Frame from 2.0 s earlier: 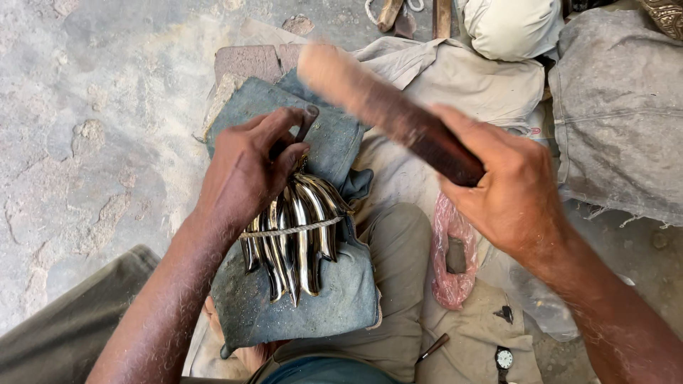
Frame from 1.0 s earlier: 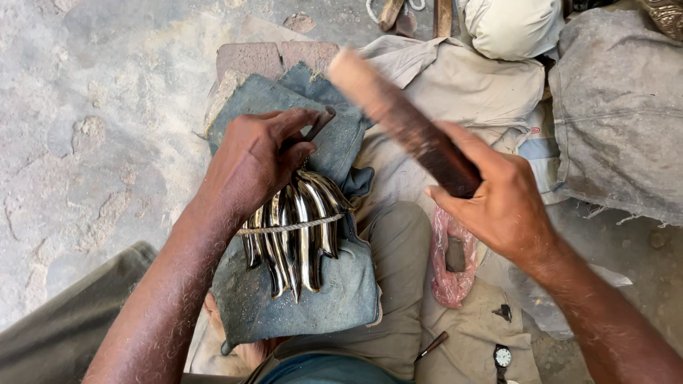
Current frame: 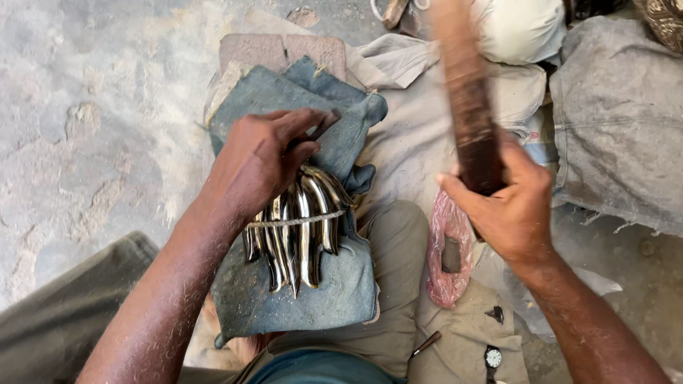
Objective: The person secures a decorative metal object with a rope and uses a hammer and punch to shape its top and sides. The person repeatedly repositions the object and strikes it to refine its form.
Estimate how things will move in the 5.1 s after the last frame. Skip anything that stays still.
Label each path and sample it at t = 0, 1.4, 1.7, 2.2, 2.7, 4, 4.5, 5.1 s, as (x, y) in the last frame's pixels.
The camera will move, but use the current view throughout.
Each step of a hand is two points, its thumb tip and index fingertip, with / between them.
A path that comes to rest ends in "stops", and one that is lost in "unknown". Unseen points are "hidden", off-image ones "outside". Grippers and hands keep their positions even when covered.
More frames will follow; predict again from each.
wooden mallet stick: (470, 101) (453, 45) (469, 47) (463, 60) (421, 73) (411, 80) (496, 70) (416, 91)
small metal punch: (320, 129) (292, 105) (296, 105) (300, 110) (300, 105) (296, 110) (290, 104) (301, 111)
left hand: (321, 145)/(329, 113) (302, 128)/(289, 96) (300, 132)/(291, 95) (304, 127)/(301, 98) (306, 128)/(301, 93) (304, 131)/(303, 96) (298, 128)/(291, 99) (306, 131)/(303, 99)
right hand: (445, 180)/(464, 124) (458, 119)/(439, 41) (478, 134)/(486, 95) (474, 132)/(475, 107) (484, 137)/(479, 103) (475, 138)/(481, 106) (467, 158)/(476, 121) (479, 139)/(483, 104)

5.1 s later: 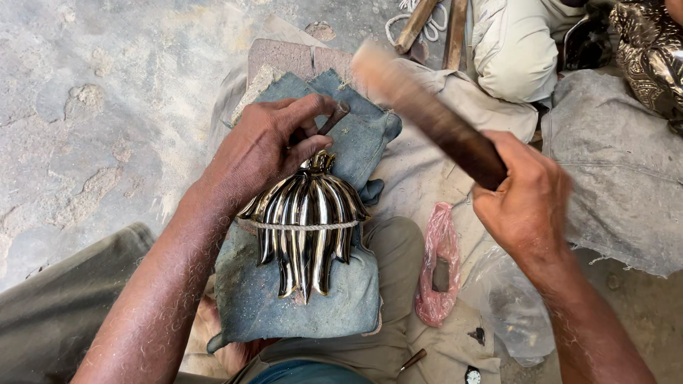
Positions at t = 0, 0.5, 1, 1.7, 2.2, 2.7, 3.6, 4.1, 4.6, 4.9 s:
wooden mallet stick: (435, 119) (487, 191) (374, 340) (374, 340) (374, 340) (374, 340) (374, 340) (374, 340) (374, 340) (365, 343)
small metal punch: (329, 124) (264, 90) (236, 214) hidden hidden hidden hidden hidden hidden hidden
ribbed brass ornament: (306, 218) (306, 218) (306, 218) (306, 218) (283, 191) (308, 199) (319, 199) (316, 197) (311, 223) (317, 234)
thin twisted rope: (305, 227) (305, 227) (305, 227) (309, 287) (312, 278) (348, 260) (311, 272) (314, 283) (320, 242) (316, 260)
left hand: (331, 143)/(331, 114) (273, 105)/(261, 90) (257, 213)/(243, 192) (264, 303)/(265, 272) (289, 221)/(260, 190) (327, 270)/(332, 229) (274, 278)/(279, 258) (304, 298)/(300, 289) (292, 253)/(300, 233) (254, 211)/(265, 186)
right hand: (478, 167)/(486, 137) (451, 234)/(467, 215) (383, 259)/(387, 238) (372, 213)/(385, 183) (336, 211)/(338, 175) (362, 204)/(358, 179) (368, 180)/(355, 176) (362, 183)/(347, 178) (361, 215)/(351, 207) (359, 238)/(358, 222)

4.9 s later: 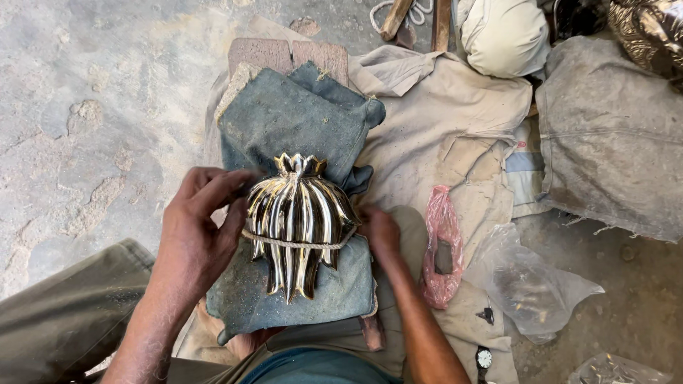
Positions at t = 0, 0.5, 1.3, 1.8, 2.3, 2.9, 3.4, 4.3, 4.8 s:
wooden mallet stick: (371, 325) (387, 285) (511, 167) (509, 159) (431, 182) (491, 176) (421, 165) (414, 175) (473, 193)
small metal punch: hidden (310, 140) (357, 137) (362, 147) (360, 155) (351, 147) (345, 146) (345, 149) (343, 155)
left hand: (241, 209)/(250, 183) (311, 163)/(315, 150) (350, 157)/(361, 130) (353, 164)/(361, 144) (352, 164)/(367, 146) (343, 162)/(353, 143) (344, 160)/(354, 137) (340, 162)/(353, 140) (335, 163)/(349, 144)
right hand: (361, 225)/(359, 208) (398, 252)/(410, 224) (437, 203)/(460, 189) (458, 186)/(478, 179) (439, 215)/(457, 201) (452, 223)/(478, 192) (448, 208)/(458, 172) (445, 216)/(450, 186) (455, 210)/(463, 190)

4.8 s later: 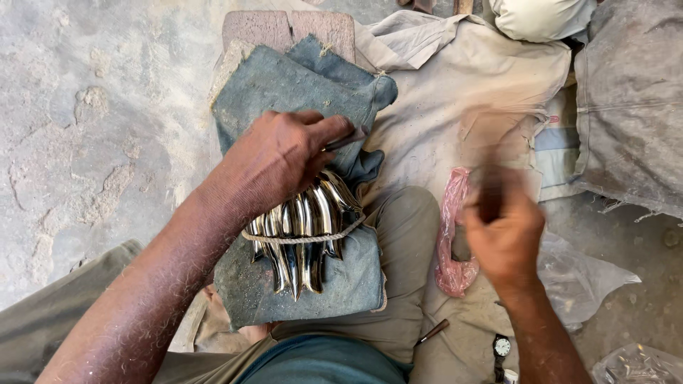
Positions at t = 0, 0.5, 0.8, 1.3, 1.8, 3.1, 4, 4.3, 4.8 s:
wooden mallet stick: (491, 176) (464, 169) (452, 80) (349, 40) (368, 41) (377, 20) (340, 44) (411, 24) outside
small metal punch: (339, 143) (262, 107) (266, 103) (254, 107) (255, 104) (252, 117) (254, 122) (262, 118) (267, 121)
left hand: (331, 152)/(346, 131) (274, 133)/(264, 93) (277, 131)/(265, 87) (268, 129)/(249, 92) (272, 128)/(252, 89) (272, 136)/(248, 104) (274, 137)/(253, 106) (273, 141)/(256, 101) (273, 146)/(262, 109)
right hand: (470, 198)/(479, 175) (440, 218)/(451, 199) (459, 161)/(473, 117) (429, 63)/(411, 32) (442, 64)/(422, 27) (393, 76)/(387, 33) (403, 81)/(394, 35) (439, 88)/(443, 50) (436, 92)/(445, 70)

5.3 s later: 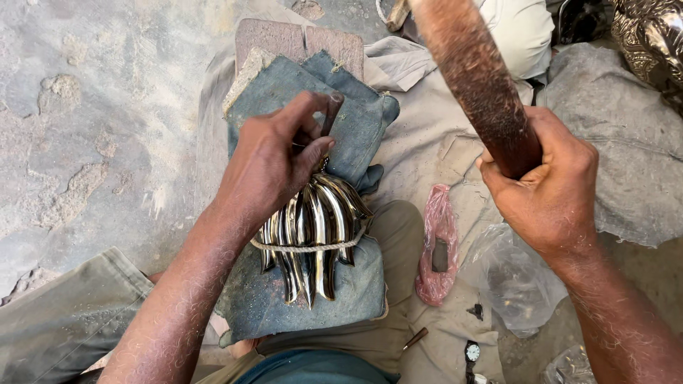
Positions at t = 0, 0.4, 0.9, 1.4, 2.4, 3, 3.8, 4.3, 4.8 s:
wooden mallet stick: (478, 85) (540, 76) (508, 75) (480, 107) (532, 89) (429, 142) (432, 131) (548, 107) (491, 153)
small metal punch: (328, 118) (328, 109) (320, 112) (342, 118) (325, 123) (341, 127) (334, 129) (341, 114) (357, 130)
left hand: (328, 141)/(326, 113) (333, 136)/(331, 97) (326, 138)/(316, 101) (336, 141)/(342, 108) (333, 142)/(326, 112) (340, 141)/(345, 111) (337, 143)/(337, 114) (341, 139)/(338, 111) (352, 148)/(365, 116)
right hand: (488, 158)/(502, 133) (497, 139)/(515, 118) (489, 112)/(510, 86) (475, 161)/(490, 147) (477, 141)/(491, 120) (475, 187)/(476, 152) (491, 178)/(491, 154) (474, 176)/(495, 147) (478, 180)/(488, 164)

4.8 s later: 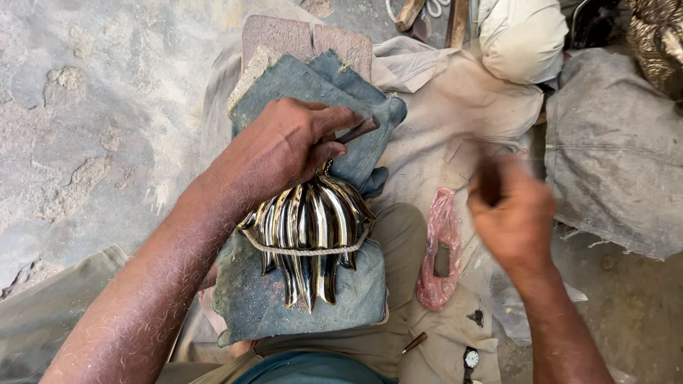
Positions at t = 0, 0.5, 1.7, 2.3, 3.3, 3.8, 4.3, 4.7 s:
wooden mallet stick: (486, 160) (482, 122) (320, 30) (338, 58) (378, 70) (372, 70) outside outside
small metal punch: (353, 133) (259, 102) (261, 119) (269, 119) (277, 122) (272, 124) (248, 101) (274, 98)
left hand: (348, 152)/(362, 120) (273, 126)/(262, 95) (274, 126)/(254, 99) (282, 130)/(266, 106) (286, 136)/(268, 111) (287, 137)/(264, 110) (262, 115)/(249, 93) (287, 121)/(271, 86)
right hand: (472, 186)/(482, 171) (465, 191)/(473, 175) (356, 13)/(341, 5) (403, 47)/(363, 19) (417, 51)/(396, 34) (412, 61)/(383, 33) (407, 33)/outside (439, 33)/outside

